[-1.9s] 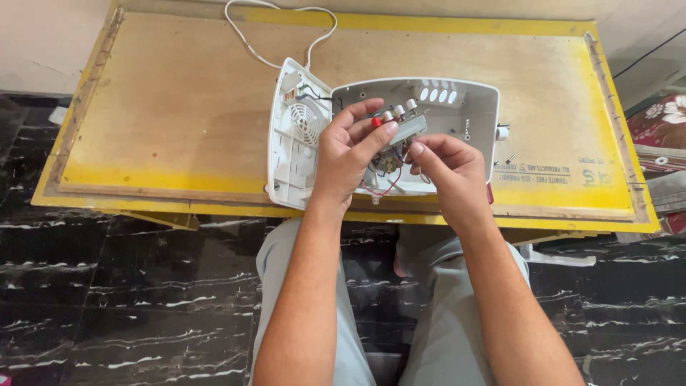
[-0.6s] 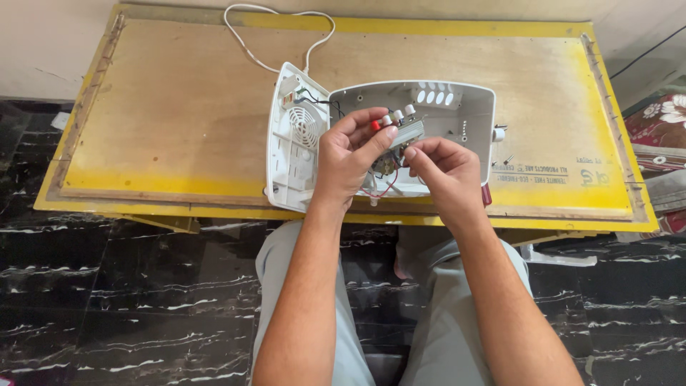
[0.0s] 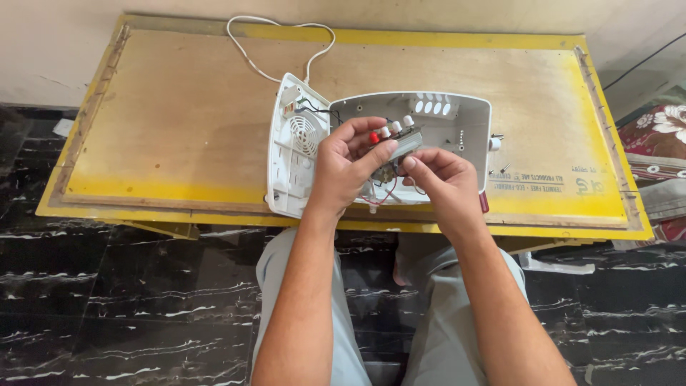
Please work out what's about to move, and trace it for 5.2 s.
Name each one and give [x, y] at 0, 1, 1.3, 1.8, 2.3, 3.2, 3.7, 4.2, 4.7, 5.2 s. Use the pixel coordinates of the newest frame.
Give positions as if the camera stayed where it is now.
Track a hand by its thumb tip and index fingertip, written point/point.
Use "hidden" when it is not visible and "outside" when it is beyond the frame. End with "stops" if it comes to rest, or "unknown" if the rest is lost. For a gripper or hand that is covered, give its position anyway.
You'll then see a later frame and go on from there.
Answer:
grey push-button switch block with red and white buttons: [399, 139] [397, 140] [397, 140] [373, 130] [372, 128] [372, 132] [371, 132] [373, 131] [379, 130] [383, 132]
left hand: [392, 146]/[386, 124] [399, 144]/[385, 126] [396, 141]/[382, 124] [372, 129]/[359, 113] [370, 126]/[356, 114] [372, 129]/[358, 116] [372, 129]/[358, 117] [374, 127]/[360, 115] [376, 127]/[364, 115] [384, 132]/[383, 116]
right hand: [409, 162]/[406, 161] [407, 167]/[402, 167] [422, 155]/[415, 159] [425, 158]/[426, 156] [417, 168]/[421, 164] [448, 145]/[457, 138] [474, 133]/[473, 127] [463, 143]/[456, 133] [437, 145]/[429, 134] [428, 149]/[427, 134]

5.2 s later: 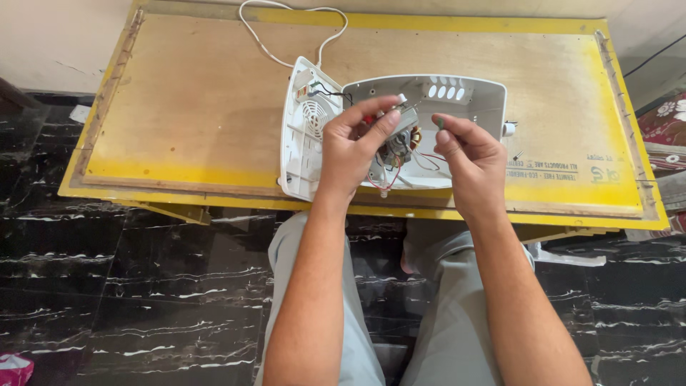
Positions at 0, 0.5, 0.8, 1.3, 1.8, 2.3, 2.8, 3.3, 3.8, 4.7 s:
grey push-button switch block with red and white buttons: [394, 117] [405, 128] [404, 127] [401, 122] [411, 124] [411, 121] [412, 119] [412, 118] [410, 118] [394, 114]
red wire with green sleeve: [434, 157] [431, 153] [426, 144] [421, 140] [426, 137] [427, 133] [430, 134] [429, 131] [427, 132] [432, 149]
left hand: [396, 117]/[395, 101] [413, 133]/[414, 122] [411, 130]/[408, 123] [409, 120]/[407, 118] [419, 122]/[416, 120] [419, 121]/[417, 117] [426, 139]/[422, 124] [426, 136]/[423, 121] [421, 135]/[419, 121] [395, 117]/[389, 89]
right hand: [439, 135]/[439, 119] [430, 139]/[445, 132] [423, 140]/[437, 133] [419, 137]/[430, 138] [428, 137]/[440, 144] [428, 135]/[439, 139] [430, 137]/[438, 135] [430, 138]/[437, 133] [428, 138]/[434, 134] [435, 135]/[438, 130]

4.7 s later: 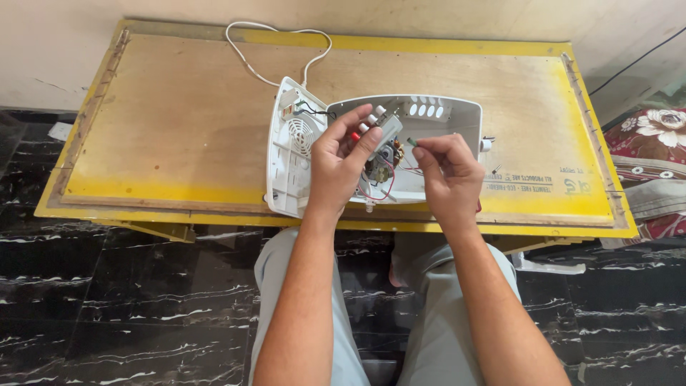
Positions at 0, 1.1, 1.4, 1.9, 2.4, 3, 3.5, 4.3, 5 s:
grey push-button switch block with red and white buttons: [377, 130] [385, 133] [386, 133] [386, 138] [388, 140] [385, 138] [385, 137] [382, 142] [395, 137]
left hand: [378, 133]/[371, 107] [387, 139]/[378, 115] [389, 140]/[380, 115] [391, 147]/[382, 121] [392, 147]/[385, 123] [387, 143]/[379, 121] [386, 142]/[378, 119] [384, 145]/[377, 124] [384, 151]/[381, 113]
right hand: [417, 150]/[419, 145] [415, 152]/[416, 149] [415, 152]/[416, 149] [413, 155]/[415, 154] [413, 155]/[415, 154] [411, 155]/[410, 153] [411, 156]/[411, 153] [407, 158]/[406, 154] [422, 148]/[424, 128]

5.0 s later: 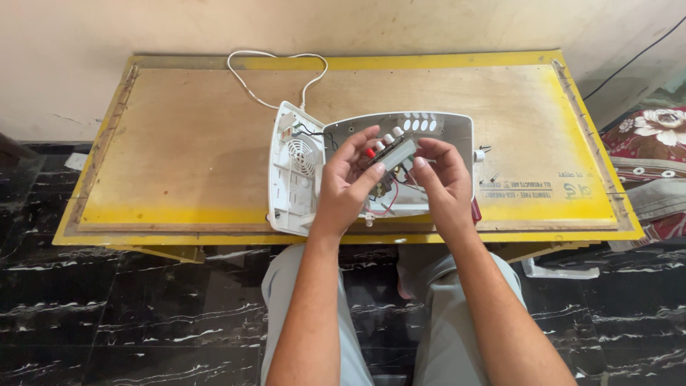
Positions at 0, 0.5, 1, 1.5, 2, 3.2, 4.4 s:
grey push-button switch block with red and white buttons: [392, 151] [400, 154] [419, 145] [419, 142] [417, 134] stops
red wire with green sleeve: hidden hidden [418, 189] [418, 189] [418, 189] [422, 182] [428, 175]
left hand: [382, 166]/[377, 129] [391, 170]/[391, 139] [401, 147]/[399, 118] [395, 155]/[403, 114] [400, 143]/[405, 117] stops
right hand: [419, 161]/[420, 141] [420, 161]/[417, 145] [433, 154]/[432, 147] [431, 155]/[435, 145] [430, 153]/[435, 148] [427, 158]/[435, 144] [422, 160]/[431, 139]

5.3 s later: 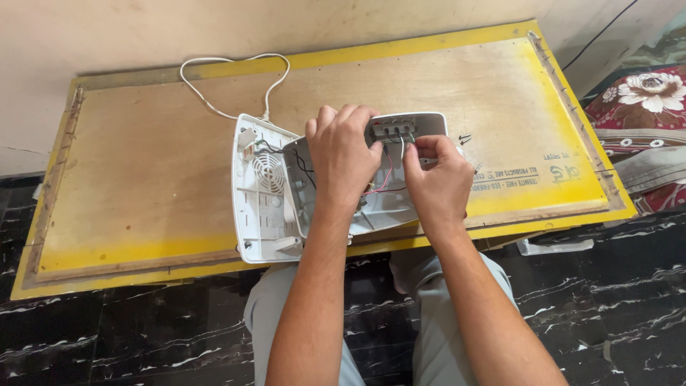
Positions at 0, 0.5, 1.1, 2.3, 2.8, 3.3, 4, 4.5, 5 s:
right hand: [410, 143]/[417, 142] [412, 139]/[416, 140] [411, 135]/[413, 134] [417, 135]/[421, 138] [416, 138]/[423, 140] [427, 158]/[421, 148] [418, 159]/[408, 142] [480, 135]/[474, 136] [463, 176]/[466, 171]

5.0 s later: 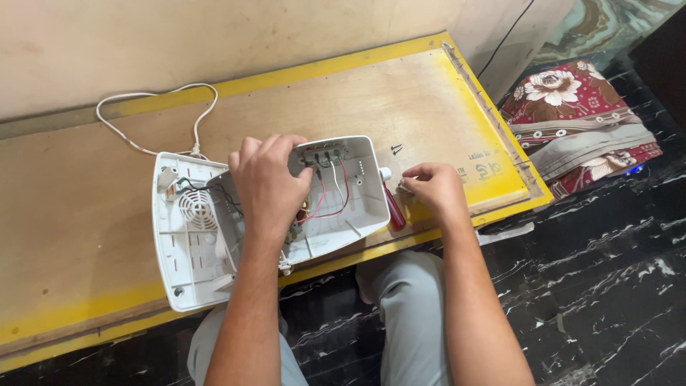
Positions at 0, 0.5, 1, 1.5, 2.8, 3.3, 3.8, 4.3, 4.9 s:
small black screw: [403, 182] [402, 181] [407, 155] [382, 111] hidden hidden hidden hidden hidden
right hand: [405, 181]/[408, 176] [404, 182]/[405, 178] [412, 150]/[415, 148] [386, 115]/[385, 105] [359, 155]/[358, 147] stops

